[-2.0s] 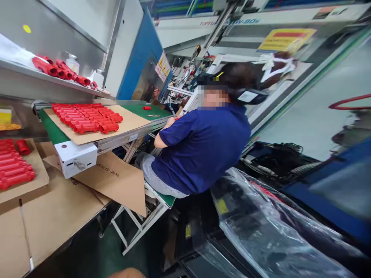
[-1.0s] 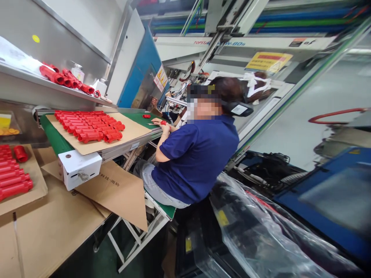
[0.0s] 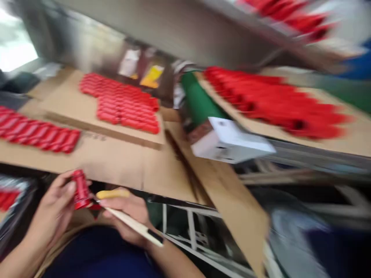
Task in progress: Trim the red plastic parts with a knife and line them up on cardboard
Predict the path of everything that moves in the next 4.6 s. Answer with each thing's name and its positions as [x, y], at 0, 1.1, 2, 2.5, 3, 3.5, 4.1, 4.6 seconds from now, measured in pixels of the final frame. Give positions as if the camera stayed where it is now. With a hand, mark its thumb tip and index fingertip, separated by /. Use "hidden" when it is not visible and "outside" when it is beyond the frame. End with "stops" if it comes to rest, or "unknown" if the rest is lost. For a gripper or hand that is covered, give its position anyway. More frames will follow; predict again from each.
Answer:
utility knife with cream handle: hidden [117, 242] [121, 242] [120, 239] [119, 226] [112, 239] [115, 239] [127, 192]
red plastic tube part: hidden [71, 202] [72, 202] [72, 202] [73, 203] [73, 205] [74, 207] [72, 217]

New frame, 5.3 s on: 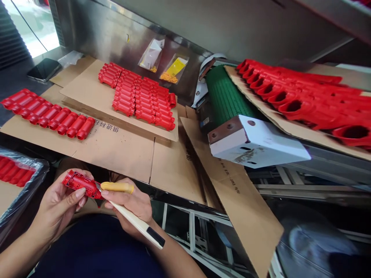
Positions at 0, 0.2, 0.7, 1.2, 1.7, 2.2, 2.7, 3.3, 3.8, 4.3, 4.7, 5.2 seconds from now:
utility knife with cream handle: [133, 219] [132, 220] [135, 223] [139, 220] [139, 213] [122, 194] [137, 225] [136, 237] [136, 215] [131, 238] [128, 236] [130, 209]
left hand: [88, 185]/[87, 174] [87, 186]/[86, 175] [84, 188]/[82, 177] [86, 188]/[84, 178] [88, 185]/[83, 167] [88, 189]/[82, 171] [85, 181]/[84, 161] [88, 182]/[91, 167] [86, 181]/[90, 165] [87, 181]/[88, 166] [88, 182]/[89, 169] [88, 183]/[91, 163]
right hand: [106, 203]/[99, 194] [105, 203]/[98, 194] [108, 204]/[102, 196] [110, 205]/[107, 198] [109, 199]/[105, 194] [121, 200]/[112, 200] [108, 211]/[101, 199] [106, 211]/[100, 209] [108, 210]/[104, 201] [105, 215]/[97, 207] [103, 212]/[97, 205] [122, 221]/[108, 218]

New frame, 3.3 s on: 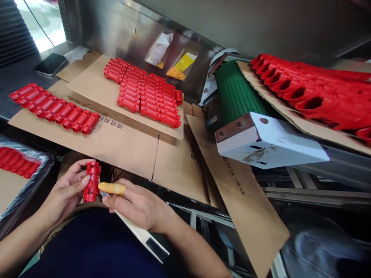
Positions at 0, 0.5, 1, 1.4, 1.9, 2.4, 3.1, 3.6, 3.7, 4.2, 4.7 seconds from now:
utility knife with cream handle: [138, 231] [138, 209] [133, 231] [130, 229] [132, 203] [130, 227] [129, 223] [129, 246] [132, 249] [126, 227] [129, 228]
red plastic tube part: [92, 181] [92, 181] [91, 179] [91, 180] [93, 180] [93, 182] [97, 187] [97, 186] [97, 187] stops
left hand: [92, 176]/[94, 162] [90, 175]/[94, 160] [91, 174]/[92, 160] [91, 175]/[93, 163] [92, 176]/[95, 158] [93, 173]/[100, 162] [99, 174]/[108, 171] [101, 174]/[107, 170] [99, 173]/[108, 169] [100, 174]/[109, 173] [100, 176]/[110, 174]
right hand: [109, 204]/[103, 202] [111, 203]/[107, 194] [108, 208]/[100, 200] [105, 205]/[100, 198] [125, 214]/[111, 211] [100, 213]/[90, 203] [98, 208]/[90, 203] [90, 234]/[81, 229] [92, 258]/[83, 252] [97, 215]/[88, 204] [98, 214]/[90, 204]

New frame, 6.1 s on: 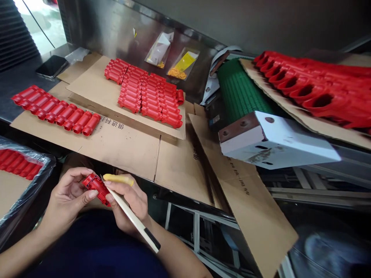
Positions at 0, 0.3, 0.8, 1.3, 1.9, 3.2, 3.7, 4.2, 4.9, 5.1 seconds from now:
utility knife with cream handle: [133, 219] [132, 221] [136, 221] [149, 215] [147, 204] [139, 215] [140, 219] [172, 227] [149, 227] [163, 212]
red plastic tube part: [99, 189] [98, 188] [100, 191] [99, 196] [100, 199] [100, 192] [97, 190] [95, 189] [97, 183] [96, 158]
left hand: [96, 189]/[90, 173] [99, 189]/[92, 174] [100, 192]/[95, 177] [97, 192]/[95, 177] [98, 193]/[99, 179] [99, 190]/[98, 175] [96, 187]/[91, 172] [91, 181]/[93, 168] [93, 176]/[92, 163] [106, 154]/[100, 142]
right hand: [109, 196]/[105, 184] [108, 199]/[102, 186] [111, 197]/[106, 188] [117, 198]/[111, 192] [117, 190]/[112, 187] [110, 196]/[107, 186] [113, 198]/[109, 188] [170, 244]/[147, 236] [117, 216]/[112, 204] [132, 201]/[127, 190]

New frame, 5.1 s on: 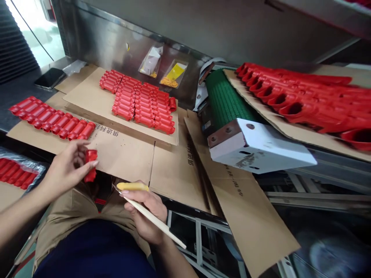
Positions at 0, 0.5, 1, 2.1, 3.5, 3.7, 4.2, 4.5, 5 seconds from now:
utility knife with cream handle: [152, 219] [162, 207] [170, 200] [118, 199] [131, 237] [130, 241] [126, 242] [128, 239] [123, 251]
red plastic tube part: [90, 165] [95, 133] stops
red plastic tube part: [108, 87] [108, 87] [101, 99] [80, 190] [85, 184] [86, 188] [86, 191] stops
left hand: [99, 161]/[94, 149] [113, 107]/[110, 107] [105, 106]/[104, 104] [63, 180]/[63, 195] [83, 179]/[85, 167] [85, 181]/[86, 172] [85, 183]/[86, 175] [84, 185]/[87, 175] [88, 184]/[90, 177]
right hand: [123, 208]/[118, 197] [136, 192]/[132, 190] [145, 184]/[140, 185] [92, 187]/[99, 198] [100, 216]/[100, 202] [100, 220]/[94, 209] [92, 227]/[89, 217] [96, 225]/[93, 215] [94, 221]/[90, 218]

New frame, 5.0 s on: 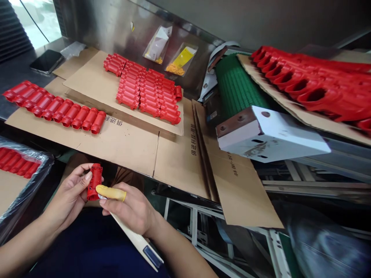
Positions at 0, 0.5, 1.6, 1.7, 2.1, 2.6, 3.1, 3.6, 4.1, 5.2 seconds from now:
utility knife with cream handle: [133, 236] [136, 211] [137, 221] [137, 222] [139, 226] [157, 188] [143, 216] [141, 219] [140, 217] [136, 178]
red plastic tube part: [94, 181] [94, 173] [98, 184] [98, 184] [96, 185] [98, 194] [83, 177] [87, 181] [85, 181] [94, 182]
left hand: [95, 173]/[96, 167] [95, 167]/[92, 161] [102, 186]/[95, 183] [102, 187]/[95, 183] [102, 187]/[95, 183] [98, 184]/[99, 170] [92, 179]/[89, 169] [96, 182]/[93, 175] [93, 183]/[92, 175] [96, 184]/[89, 162]
right hand: [103, 209]/[99, 206] [100, 208]/[98, 201] [109, 197]/[105, 188] [109, 197]/[105, 188] [111, 198]/[107, 189] [125, 175]/[120, 175] [115, 192]/[111, 183] [111, 199]/[106, 191] [111, 199]/[108, 191] [122, 177]/[117, 174]

